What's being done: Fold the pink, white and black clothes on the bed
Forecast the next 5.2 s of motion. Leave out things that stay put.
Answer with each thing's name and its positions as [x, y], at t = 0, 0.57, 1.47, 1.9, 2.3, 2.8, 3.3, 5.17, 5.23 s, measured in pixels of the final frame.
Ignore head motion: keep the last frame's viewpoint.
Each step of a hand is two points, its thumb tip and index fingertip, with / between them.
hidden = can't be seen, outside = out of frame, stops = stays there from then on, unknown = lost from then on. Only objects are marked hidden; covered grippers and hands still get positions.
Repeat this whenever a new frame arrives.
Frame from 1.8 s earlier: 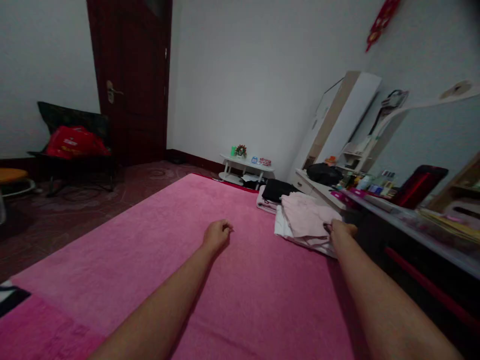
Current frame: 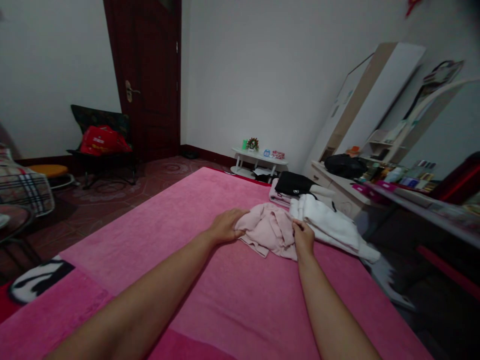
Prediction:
pale pink garment: [269, 229] [242, 208] [210, 184] [209, 183] [205, 184] stops
small white garment: [325, 217] [325, 217] [325, 217] [325, 217] [325, 217] [326, 217] [295, 199] [255, 212] [249, 218]
right hand: [294, 224]/[292, 220] [287, 225]/[284, 224] [283, 227]/[279, 225] [284, 227]/[281, 225] [311, 221]/[323, 220] [338, 226]/[345, 229] [260, 228]/[257, 223] [338, 184]/[334, 183] [317, 187]/[319, 187]

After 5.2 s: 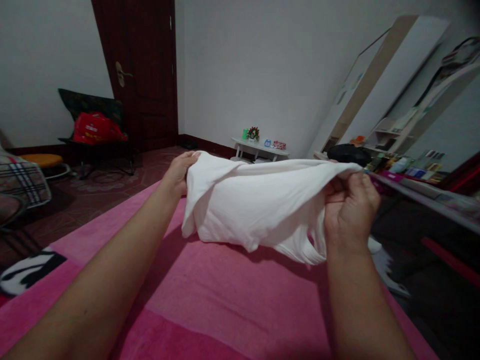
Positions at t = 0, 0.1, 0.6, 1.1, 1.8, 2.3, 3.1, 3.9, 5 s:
small white garment: [255, 203] [249, 208] [235, 226] [233, 223] [245, 219] [247, 216] [245, 243] [186, 173] [186, 174]
white textured garment: [348, 226] [348, 226] [348, 226] [348, 226] [348, 226] [348, 226] [348, 226] [348, 226] [326, 193]
right hand: [350, 172]/[345, 171] [325, 176]/[326, 176] [256, 229]/[248, 213] [274, 209]/[268, 207] [283, 202]/[283, 205] [314, 187]/[316, 189] unknown

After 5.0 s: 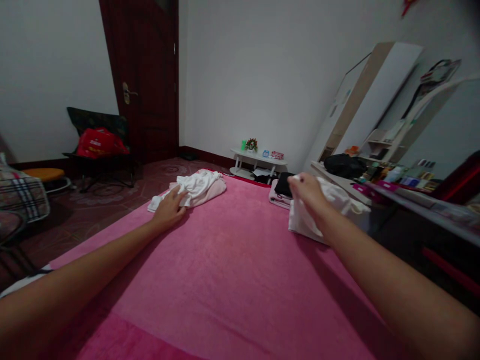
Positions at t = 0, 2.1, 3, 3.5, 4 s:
white textured garment: [321, 208] [238, 213] [253, 247] [219, 229] [183, 190]
left hand: [185, 206]/[188, 193] [177, 153]/[176, 156] [205, 257]/[222, 218] [183, 212]/[187, 207] [183, 195]/[182, 184]
right hand: [290, 179]/[287, 184] [327, 200]/[332, 198] [300, 300]/[283, 246] [261, 191]/[264, 187] [266, 201]/[265, 192]

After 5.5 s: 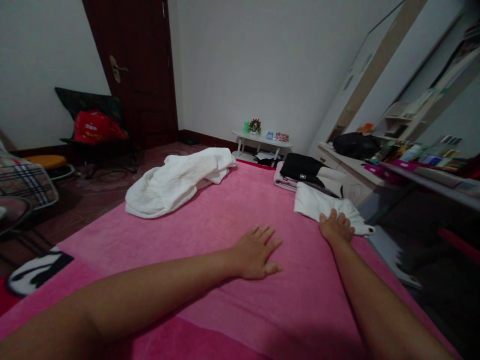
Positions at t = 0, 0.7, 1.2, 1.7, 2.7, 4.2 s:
long off-white garment: [325, 207] [325, 207] [322, 200] [282, 214] [270, 201] [256, 223]
left hand: [284, 270]/[282, 241] [231, 208]/[230, 198] [231, 206]/[230, 196] [211, 183]/[213, 174] [183, 167]/[183, 165] [235, 251]/[235, 245]
right hand: [323, 214]/[334, 210] [335, 217]/[336, 216] [345, 198]/[347, 196] [277, 182]/[274, 181] [369, 168]/[366, 169] [313, 185]/[319, 189]

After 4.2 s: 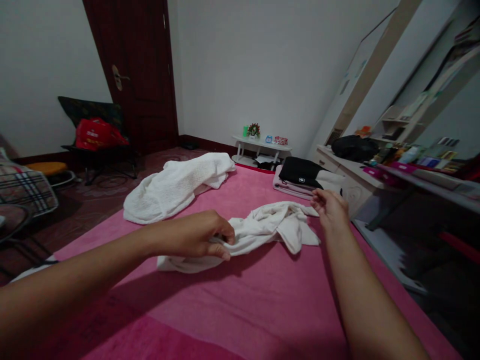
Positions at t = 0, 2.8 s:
long off-white garment: [253, 230] [182, 119]
left hand: [233, 259]/[233, 252] [173, 135]/[171, 119]
right hand: [312, 189]/[318, 193] [231, 134]/[232, 116]

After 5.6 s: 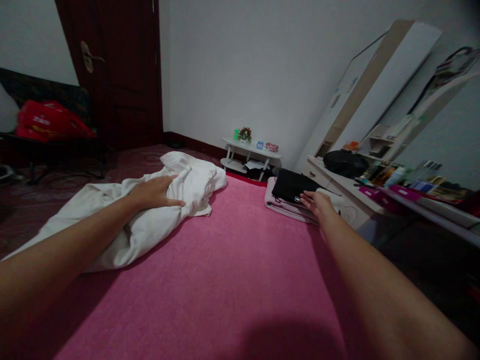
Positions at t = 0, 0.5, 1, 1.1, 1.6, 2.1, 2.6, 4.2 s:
long off-white garment: [127, 222] [84, 232] stops
black garment with light panel: [296, 188] [322, 180] [267, 250] [262, 249] [264, 246] [248, 327] [231, 305] [242, 326]
left hand: [182, 203]/[177, 176] [184, 203]/[177, 176] [185, 202]/[185, 189] [196, 216]/[200, 205] [234, 314]/[237, 305] outside [169, 326]/[172, 297] unknown
right hand: [304, 193]/[311, 188] [276, 170]/[278, 175] [252, 290]/[230, 284] [275, 254]/[255, 245] [305, 231]/[301, 230] [310, 218]/[310, 216] [293, 254]/[292, 253] [288, 199]/[285, 198]

